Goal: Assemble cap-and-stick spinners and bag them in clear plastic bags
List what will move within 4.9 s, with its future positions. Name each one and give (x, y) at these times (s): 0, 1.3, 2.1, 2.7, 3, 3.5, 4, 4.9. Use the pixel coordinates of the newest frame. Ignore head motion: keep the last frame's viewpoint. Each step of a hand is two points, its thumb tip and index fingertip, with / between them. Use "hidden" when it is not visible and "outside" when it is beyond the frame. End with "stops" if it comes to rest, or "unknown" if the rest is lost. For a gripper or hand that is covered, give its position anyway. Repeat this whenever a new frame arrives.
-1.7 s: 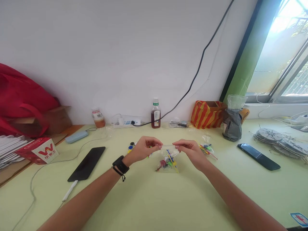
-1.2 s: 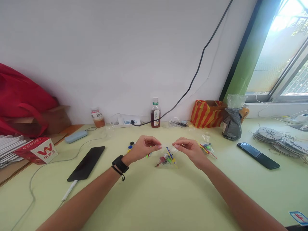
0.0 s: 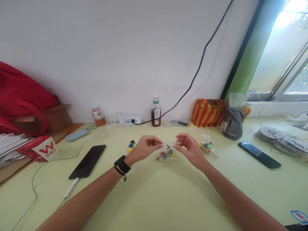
clear plastic bag of spinners: (167, 153) (167, 154) (168, 166) (169, 165) (168, 166) (169, 169) (166, 180) (208, 179)
left hand: (164, 146)/(162, 147) (167, 151)/(167, 150) (168, 152)/(167, 155) (167, 150)/(167, 153) (168, 152)/(166, 152) (169, 155)/(167, 154) (171, 162)/(169, 162) unknown
right hand: (175, 145)/(176, 140) (170, 151)/(170, 150) (172, 150)/(172, 155) (171, 150)/(170, 153) (171, 150)/(169, 152) (170, 152)/(170, 155) (170, 162)/(173, 171) (210, 185)/(204, 168)

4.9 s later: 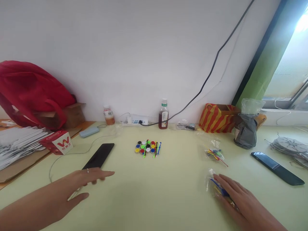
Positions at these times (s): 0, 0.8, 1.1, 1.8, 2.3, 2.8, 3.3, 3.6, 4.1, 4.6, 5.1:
clear plastic bag of spinners: (218, 187) (223, 161) (235, 162) stops
blue round cap: (153, 151) (153, 151) (153, 151) (153, 151) (153, 151) (153, 151) (153, 151) (153, 151) (153, 151) (171, 168) (170, 167)
blue plastic stick: (159, 148) (159, 148) (159, 148) (159, 148) (159, 148) (159, 148) (167, 152) (169, 151) (172, 151) (175, 151) (175, 151)
white round cap: (148, 150) (148, 150) (148, 150) hidden hidden hidden hidden hidden (163, 165) stops
yellow round cap: (153, 146) (153, 146) (153, 146) hidden hidden hidden hidden hidden (169, 161) stops
red round cap: (153, 143) (153, 143) (153, 143) hidden hidden hidden hidden (171, 154) hidden hidden hidden
black round cap: (148, 146) (148, 146) (148, 146) hidden hidden hidden hidden hidden (165, 158) hidden hidden
black plastic stick: (156, 149) (156, 149) (156, 149) (156, 149) (156, 149) (156, 149) (164, 153) hidden hidden hidden hidden
red plastic stick: hidden hidden hidden hidden hidden hidden hidden (171, 169) (176, 170) (177, 166) (178, 163)
right hand: (219, 195)/(212, 175) (224, 166)/(213, 154) (200, 161)/(194, 150) (173, 165)/(170, 154) (173, 165)/(170, 153) (173, 166)/(170, 153) (173, 166)/(171, 151) (173, 166)/(170, 151) (173, 170)/(166, 155) (170, 176)/(163, 160) (170, 177)/(163, 160)

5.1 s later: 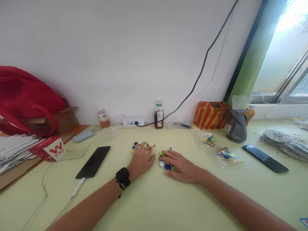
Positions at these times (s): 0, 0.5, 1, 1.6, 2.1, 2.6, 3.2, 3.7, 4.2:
blue round cap: (167, 167) (167, 167) (167, 167) (165, 165) (164, 165) (162, 160) (165, 162) stops
blue plastic stick: (171, 150) hidden hidden hidden (180, 147) (177, 146) (162, 162) stops
black plastic stick: hidden (174, 159) (179, 153) (176, 149) stops
red plastic stick: (170, 161) (171, 159) (172, 151) stops
left hand: (154, 154)/(154, 154) (162, 167)/(168, 155) (159, 160)/(168, 155) (165, 169)/(169, 166) (164, 168)/(166, 166) (166, 166)/(166, 159) (168, 167)/(172, 160) (167, 166)/(172, 161) (166, 166)/(170, 160)
right hand: (167, 175)/(160, 159) (171, 168)/(168, 150) (179, 155)/(173, 151) (181, 153)/(179, 152) (185, 150)/(184, 152) (177, 150)/(177, 152) (170, 165)/(164, 158) (170, 167)/(164, 163) (170, 162)/(169, 156)

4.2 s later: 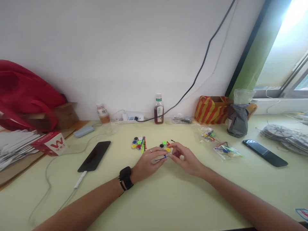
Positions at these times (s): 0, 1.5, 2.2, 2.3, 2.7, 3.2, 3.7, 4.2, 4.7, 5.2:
blue round cap: (166, 156) (166, 152) (167, 154) (166, 153) (165, 152) (165, 152) (164, 150) (164, 152) (166, 154) (173, 145)
blue plastic stick: (163, 158) (166, 157) (165, 157) (165, 156) (163, 155) (162, 154) (161, 153) (162, 152) (163, 155) (171, 142)
left hand: (166, 160)/(170, 154) (166, 154)/(165, 151) (167, 158)/(166, 154) (167, 157)/(166, 153) (166, 155)/(164, 151) (166, 155)/(165, 151) (165, 152)/(163, 148) (166, 154)/(164, 150) (168, 159)/(167, 153) (170, 166)/(172, 148)
right hand: (170, 156)/(168, 150) (174, 151)/(173, 149) (169, 156)/(170, 158) (172, 154)/(170, 149) (173, 151)/(183, 166) (169, 157)/(169, 156) (172, 152)/(174, 160) (170, 152)/(171, 153) (169, 154)/(169, 156) (175, 147)/(176, 149)

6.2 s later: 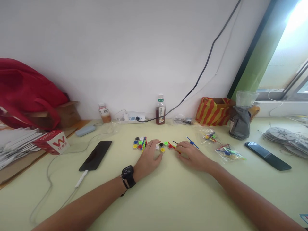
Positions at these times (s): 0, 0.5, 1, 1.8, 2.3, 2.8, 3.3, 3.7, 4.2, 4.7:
white round cap: (158, 147) (160, 152) (162, 153) (165, 154) (167, 155) (166, 156) (167, 158) (167, 161) (168, 159) (168, 154)
white plastic stick: hidden hidden (175, 143) (172, 152) (169, 154) (164, 156) (167, 159) (168, 161) (170, 158) (169, 157)
left hand: (161, 154)/(163, 144) (161, 156)/(162, 156) (164, 159)/(168, 160) (170, 161)/(168, 154) (170, 159)/(171, 154) (169, 160)/(171, 156) (169, 162)/(170, 158) (169, 163)/(169, 162) (170, 163)/(170, 160) (168, 158)/(166, 153)
right hand: (179, 156)/(174, 154) (181, 151)/(180, 151) (181, 150)/(177, 150) (177, 151)/(173, 149) (175, 157)/(171, 158) (172, 159)/(169, 161) (172, 160)/(173, 162) (171, 161)/(171, 158) (173, 157)/(170, 151) (174, 158)/(173, 157)

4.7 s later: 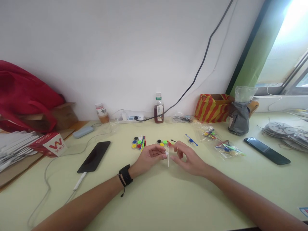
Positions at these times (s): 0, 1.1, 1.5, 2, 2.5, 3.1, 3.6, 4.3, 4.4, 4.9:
right hand: (173, 157)/(173, 155) (170, 159)/(171, 158) (172, 157)/(170, 142) (169, 157)/(171, 157) (172, 156)/(172, 138) (170, 158)/(169, 158) (173, 157)/(173, 162) (171, 156)/(176, 159) (171, 156)/(174, 158) (169, 161)/(166, 157)

